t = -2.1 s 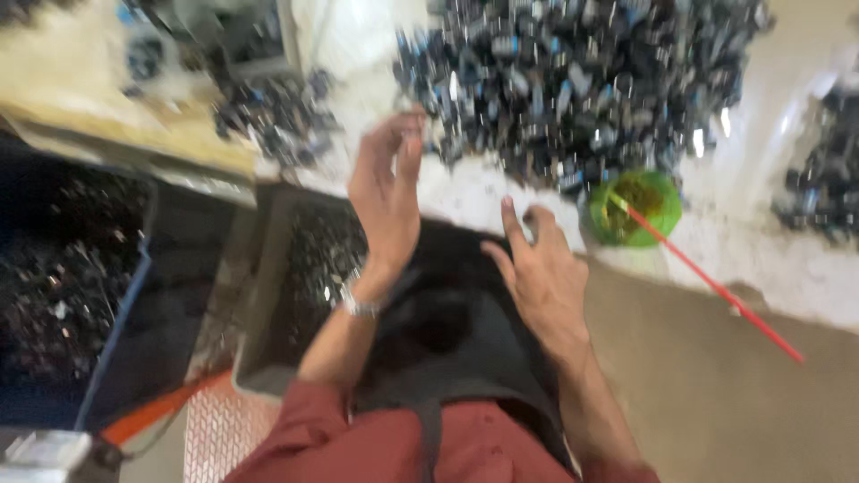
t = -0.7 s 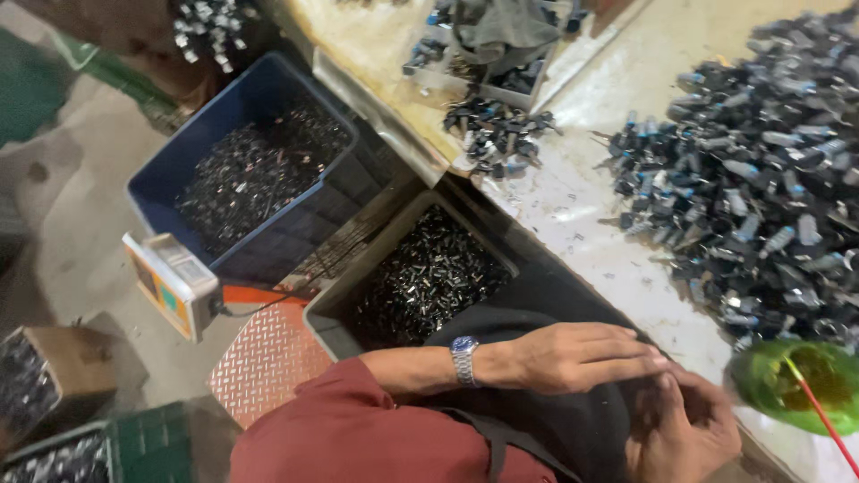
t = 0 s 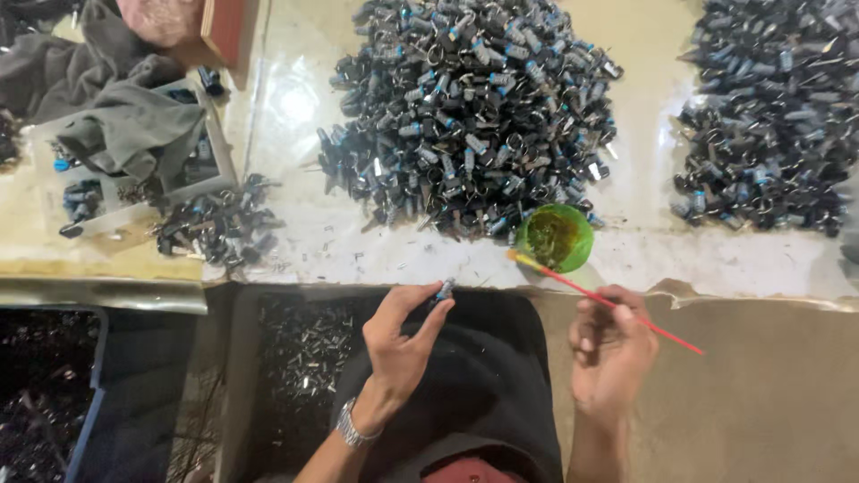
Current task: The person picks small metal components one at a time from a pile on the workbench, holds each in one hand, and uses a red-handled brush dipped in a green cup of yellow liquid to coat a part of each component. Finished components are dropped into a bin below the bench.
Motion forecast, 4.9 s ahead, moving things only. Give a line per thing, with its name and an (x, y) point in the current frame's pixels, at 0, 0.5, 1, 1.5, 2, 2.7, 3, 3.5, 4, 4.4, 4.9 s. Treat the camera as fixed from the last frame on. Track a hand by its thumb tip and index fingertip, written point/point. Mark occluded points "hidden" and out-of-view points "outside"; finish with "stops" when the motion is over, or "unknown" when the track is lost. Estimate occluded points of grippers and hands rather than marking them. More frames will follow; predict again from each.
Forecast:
red-handled brush: (607, 303) (543, 315) (567, 327) (554, 323) (618, 286) (624, 289) stops
lock cylinder with keys: (442, 293) (461, 300) (458, 302) (463, 308) hidden hidden hidden hidden hidden hidden hidden
lock cylinder with keys: hidden hidden hidden hidden hidden hidden (376, 214) (426, 289) (461, 316) (469, 319) (482, 331)
left hand: (449, 302)/(437, 282) (464, 311)/(449, 292) (462, 310)/(448, 292) (466, 316)/(435, 296) (366, 322)/(347, 311) (367, 221)/(356, 199) (378, 223)/(369, 204) (425, 294)/(434, 265) (466, 327)/(454, 292) (472, 331)/(462, 299) (474, 348)/(476, 300)
right hand: (628, 310)/(613, 291) (593, 337)/(579, 323) (619, 344)/(603, 332) (596, 337)/(580, 326) (617, 284)/(602, 281) (473, 309)/(473, 280) (469, 289)/(468, 276) (477, 280)/(476, 271) (478, 318)/(483, 310) (482, 320)/(487, 316) (494, 340)/(498, 325)

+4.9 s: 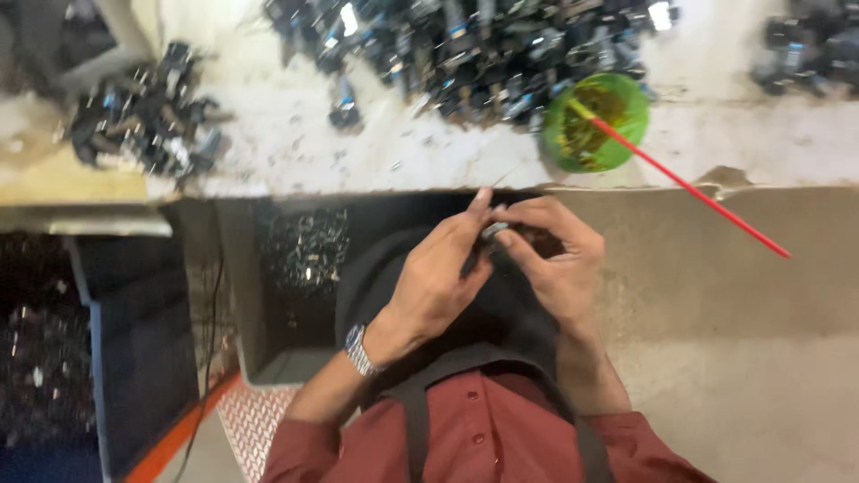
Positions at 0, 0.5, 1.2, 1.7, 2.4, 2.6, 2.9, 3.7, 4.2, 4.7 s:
red-handled brush: (679, 180) (713, 196) (646, 228) (673, 188) (677, 189) (677, 189) (677, 189) (677, 189) (633, 211) (620, 232)
lock cylinder with keys: (493, 231) (478, 206) (480, 203) (363, 214) hidden hidden hidden hidden hidden hidden
lock cylinder with keys: (344, 105) (344, 105) (344, 105) (344, 105) (363, 150) (432, 200) (472, 229) (498, 234) (476, 203) (477, 201)
left hand: (484, 251)/(487, 198) (479, 221)/(476, 186) (482, 219)/(474, 187) (376, 226)/(365, 200) (371, 162)/(360, 142) (418, 198)/(435, 184) (452, 219)/(477, 229) (492, 248)/(495, 222) (472, 220)/(468, 189) (472, 219)/(468, 190)
right hand: (506, 239)/(512, 222) (746, 209)/(711, 190) (701, 235)/(660, 224) (681, 174)/(645, 171) (452, 199)/(454, 177) (481, 216)/(479, 203) (492, 216)/(497, 210) (631, 185)/(644, 187) (678, 219)/(654, 205) (657, 242)/(643, 226)

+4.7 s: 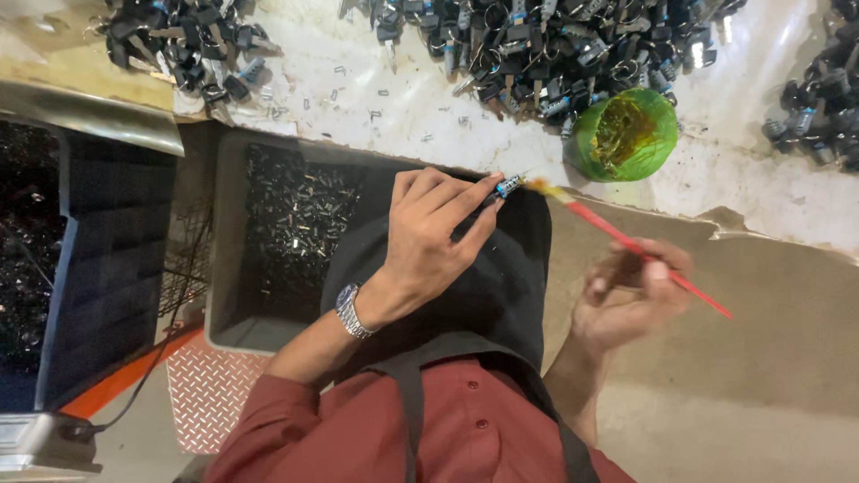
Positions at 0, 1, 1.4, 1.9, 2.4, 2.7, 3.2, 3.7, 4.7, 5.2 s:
red-handled brush: (631, 247) (703, 217) stops
lock cylinder with keys: hidden (379, 34) (388, 24) (374, 63) (414, 115) (444, 123) (440, 130) (477, 154) (476, 183) (470, 157)
left hand: (494, 206)/(499, 176) (391, 47)/(378, 19) (392, 42)/(383, 20) (384, 76)/(361, 41) (424, 124)/(414, 89) (452, 141)/(444, 103) (450, 143)/(439, 114) (479, 169)/(483, 133) (464, 187)/(470, 168) (488, 161)/(473, 146)
right hand: (659, 267)/(648, 250) (461, 159)/(482, 108) (460, 145)/(472, 88) (484, 122)/(482, 99) (488, 132)/(487, 109) (493, 131)/(485, 108) (490, 118)/(491, 103) (502, 154)/(498, 126) (496, 170)/(494, 161) (522, 166)/(529, 152)

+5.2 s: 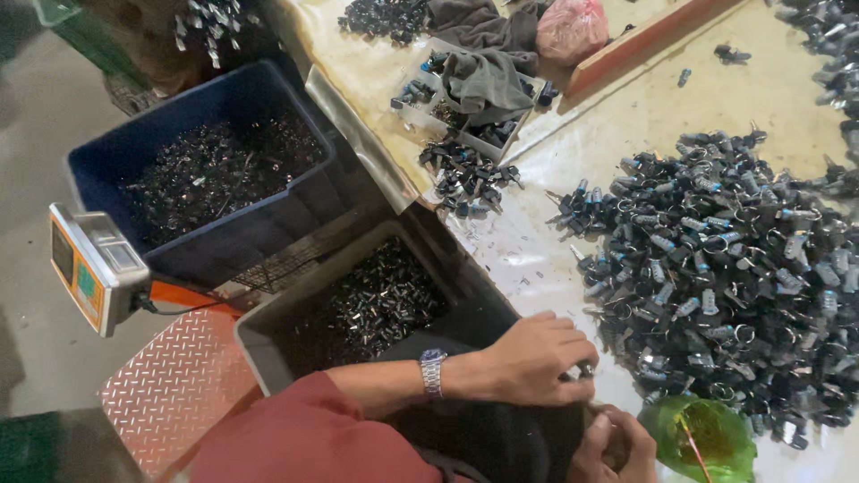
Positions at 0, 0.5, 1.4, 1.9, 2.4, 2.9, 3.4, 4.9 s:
red-handled brush: (698, 455) (698, 455) outside outside (705, 481) (690, 477) outside outside
lock cylinder with keys: (578, 373) (604, 409) (596, 384) (587, 379) (582, 381) (579, 387) (580, 390) hidden
left hand: (591, 386)/(585, 368) (591, 423)/(618, 396) (588, 399)/(609, 374) (582, 392)/(597, 366) (582, 397)/(591, 370) (578, 400)/(589, 373) (578, 402)/(590, 374) (554, 278)/(559, 256)
right hand: (603, 416)/(614, 411) (619, 428)/(628, 425) outside outside outside outside outside (570, 392)/(597, 370)

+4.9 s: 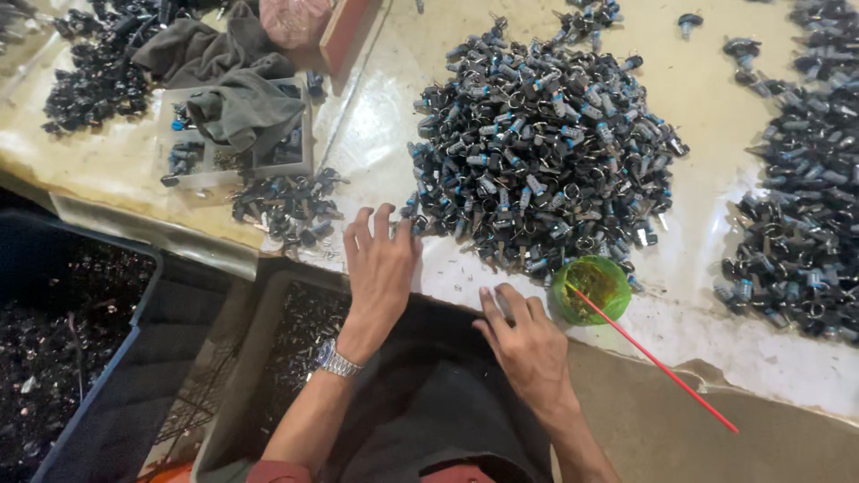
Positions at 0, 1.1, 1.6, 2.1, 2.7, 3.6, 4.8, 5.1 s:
red-handled brush: (652, 358) (652, 358) (652, 358) (652, 358) (636, 372) (659, 362) stops
lock cylinder with keys: (413, 224) (496, 331) (500, 348) (493, 344) (488, 323) hidden hidden hidden
lock cylinder with keys: hidden (396, 214) (396, 214) (396, 214) (396, 214) (396, 214) (440, 296) (438, 304)
left hand: (413, 240)/(403, 221) (490, 336)/(496, 323) (503, 356)/(497, 331) (494, 355)/(485, 332) (492, 332)/(482, 311) (404, 295)/(405, 281) (447, 310)/(434, 284) (443, 310)/(440, 294)
right hand: (480, 324)/(486, 293) (514, 338)/(517, 331) (517, 348)/(524, 341) (570, 356)/(573, 352) (679, 401)/(658, 385) (620, 364)/(607, 363) (497, 310)/(498, 299) (500, 306)/(501, 301)

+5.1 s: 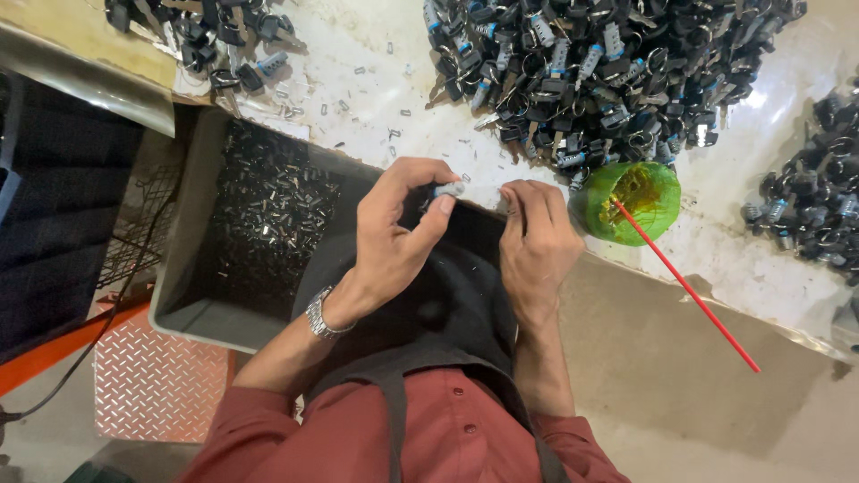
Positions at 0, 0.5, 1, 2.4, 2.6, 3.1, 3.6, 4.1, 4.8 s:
lock cylinder with keys: (444, 193) (457, 173) (463, 191) (501, 260) (501, 262) (504, 262) (483, 234) (503, 181) (517, 251)
left hand: (446, 198)/(445, 176) (454, 195)/(456, 155) (461, 208)/(464, 167) (489, 246)/(512, 225) (489, 245)/(513, 225) (493, 252)/(509, 231) (491, 237)/(493, 225) (486, 199)/(506, 150) (501, 263)/(511, 244)
right hand: (509, 191)/(512, 185) (490, 226)/(507, 191) (514, 198)/(515, 186) (505, 239)/(509, 228) (505, 240)/(511, 229) (506, 242)/(507, 233) (496, 257)/(495, 250) (519, 246)/(526, 236) (520, 257)/(532, 254)

